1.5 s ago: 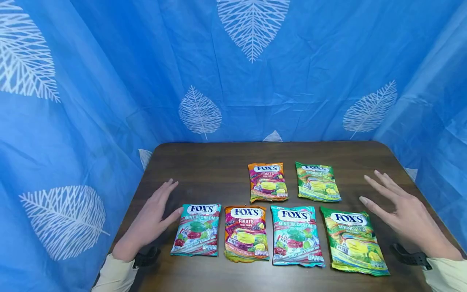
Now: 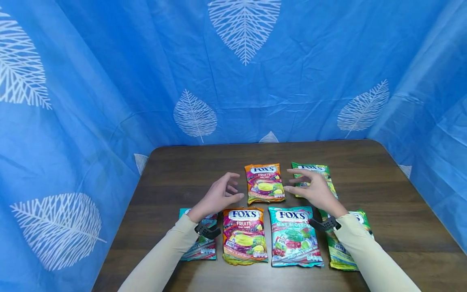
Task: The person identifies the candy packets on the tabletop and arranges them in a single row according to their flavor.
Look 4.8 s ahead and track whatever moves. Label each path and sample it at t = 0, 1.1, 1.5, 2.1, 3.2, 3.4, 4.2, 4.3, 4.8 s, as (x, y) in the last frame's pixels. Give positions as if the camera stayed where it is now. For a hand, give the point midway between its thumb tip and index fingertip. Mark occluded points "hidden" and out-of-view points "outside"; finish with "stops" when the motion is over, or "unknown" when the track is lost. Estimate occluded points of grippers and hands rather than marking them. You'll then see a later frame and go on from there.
orange Fox's Fruits candy packet: (264, 183) (264, 183) (265, 183) (263, 184) (226, 178) (217, 178) (188, 174) (185, 174) (176, 170)
left hand: (242, 186) (255, 183) (256, 183) (255, 184) (216, 177) (208, 176) (177, 171) (175, 171) (166, 169)
right hand: (290, 180) (278, 181) (277, 181) (275, 182) (238, 179) (229, 178) (198, 173) (196, 173) (186, 170)

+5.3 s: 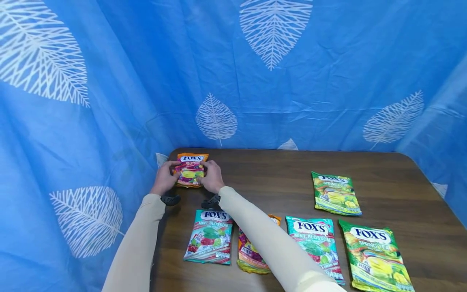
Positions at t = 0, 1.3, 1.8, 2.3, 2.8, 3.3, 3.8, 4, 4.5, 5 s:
left hand: (180, 167) (179, 168) (190, 163) (207, 166) (224, 177) (236, 185) (238, 198) (240, 204) (249, 226) (249, 239)
right hand: (198, 170) (198, 170) (205, 169) (221, 167) (239, 169) (259, 171) (274, 185) (278, 195) (280, 216) (278, 231)

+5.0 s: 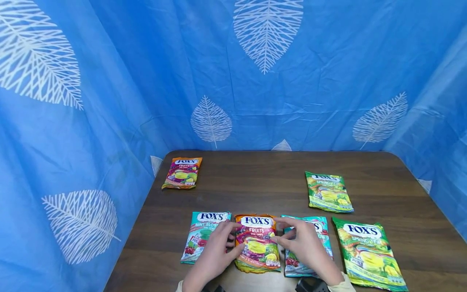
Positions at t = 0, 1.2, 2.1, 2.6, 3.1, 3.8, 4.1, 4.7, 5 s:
orange Fox's Fruits candy packet: (257, 243) (257, 242) (257, 242) (257, 241) (255, 235) (249, 226) (247, 220) (240, 204) (236, 198)
left hand: (246, 239) (250, 241) (249, 240) (249, 239) (246, 233) (240, 224) (237, 217) (229, 203) (226, 196)
right hand: (274, 230) (269, 242) (268, 243) (268, 241) (266, 236) (260, 226) (258, 219) (251, 204) (247, 198)

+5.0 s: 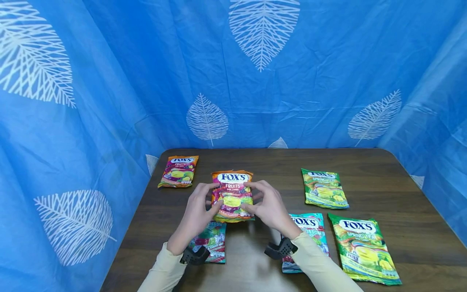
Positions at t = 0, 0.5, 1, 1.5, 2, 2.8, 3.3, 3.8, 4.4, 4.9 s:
orange Fox's Fruits candy packet: (233, 196) (228, 185) (223, 175) (218, 170) (216, 169) stops
left hand: (222, 194) (218, 183) (213, 173) (210, 168) (208, 166) (205, 166) stops
right hand: (244, 196) (239, 184) (233, 175) (228, 170) (225, 168) (222, 168) stops

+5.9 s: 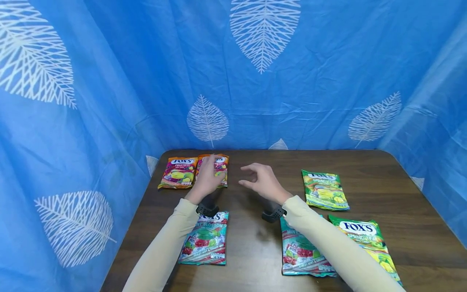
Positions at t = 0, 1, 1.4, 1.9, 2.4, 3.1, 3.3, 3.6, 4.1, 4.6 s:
left hand: (225, 165) (270, 188) (288, 197) (299, 199) (306, 194) (313, 192) (312, 192) (313, 191) (313, 190) (317, 189)
right hand: (241, 176) (304, 189) (332, 192) (349, 189) (350, 187) (346, 188) (344, 189) (341, 190) (339, 189) (338, 190)

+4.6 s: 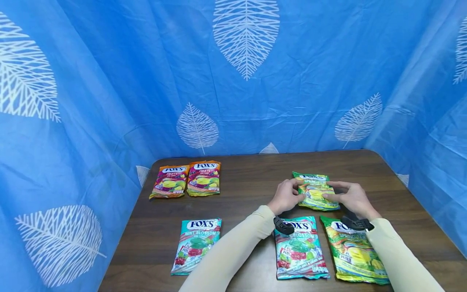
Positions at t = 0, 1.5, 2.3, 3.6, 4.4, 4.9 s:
green Fox's Spring Tea candy packet: (314, 191) (284, 177) (254, 174) (239, 178) stops
left hand: (307, 191) (276, 176) (246, 171) (231, 175) stops
right hand: (327, 190) (297, 175) (267, 172) (250, 176) stops

